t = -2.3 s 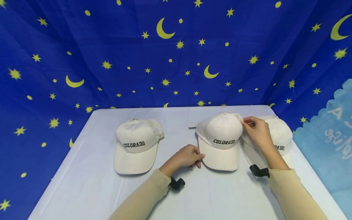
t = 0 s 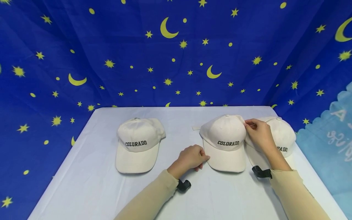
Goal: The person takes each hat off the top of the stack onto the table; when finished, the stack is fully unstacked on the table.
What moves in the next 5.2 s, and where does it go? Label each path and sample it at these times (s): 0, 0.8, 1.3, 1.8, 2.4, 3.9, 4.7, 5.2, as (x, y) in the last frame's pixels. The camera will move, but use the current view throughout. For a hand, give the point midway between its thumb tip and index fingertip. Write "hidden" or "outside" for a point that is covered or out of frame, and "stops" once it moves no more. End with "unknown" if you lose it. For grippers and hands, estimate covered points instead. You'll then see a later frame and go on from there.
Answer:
left hand: (205, 160) (205, 160) (205, 160) (196, 153) (179, 151) (144, 150) (124, 153) (119, 157)
right hand: (244, 123) (245, 120) (239, 117) (233, 115) (219, 114) (186, 115) (165, 117) (158, 117)

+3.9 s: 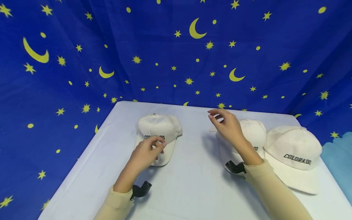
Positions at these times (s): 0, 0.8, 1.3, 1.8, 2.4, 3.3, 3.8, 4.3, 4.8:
left hand: (164, 145) (145, 145) (140, 149) (133, 152) (133, 153) (134, 152) stops
right hand: (207, 114) (186, 115) (179, 115) (172, 119) (168, 125) (169, 122) (169, 119) stops

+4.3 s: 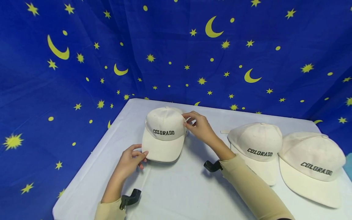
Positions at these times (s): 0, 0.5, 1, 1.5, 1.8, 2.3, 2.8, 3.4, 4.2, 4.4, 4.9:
white COLORADO baseball cap: (164, 133) (164, 132) (166, 130) (170, 128) (176, 127) (185, 127) (193, 129) (204, 133) (207, 136) (207, 137) (209, 140)
left hand: (144, 148) (144, 148) (144, 146) (148, 144) (153, 143) (162, 144) (170, 144) (180, 147) (184, 149) (185, 150) (187, 152)
right hand: (181, 120) (183, 120) (186, 117) (191, 113) (197, 112) (207, 113) (216, 115) (226, 120) (229, 123) (229, 125) (230, 128)

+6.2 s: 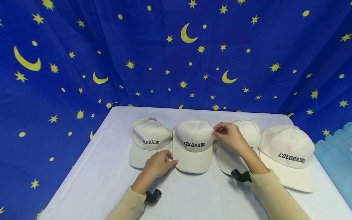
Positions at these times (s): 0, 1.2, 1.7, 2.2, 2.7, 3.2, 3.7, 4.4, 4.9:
left hand: (174, 160) (174, 160) (174, 160) (174, 160) (174, 161) (173, 162) (163, 159) (150, 162) (153, 167)
right hand: (212, 132) (213, 132) (212, 132) (212, 132) (211, 132) (211, 128) (193, 126) (160, 135) (157, 144)

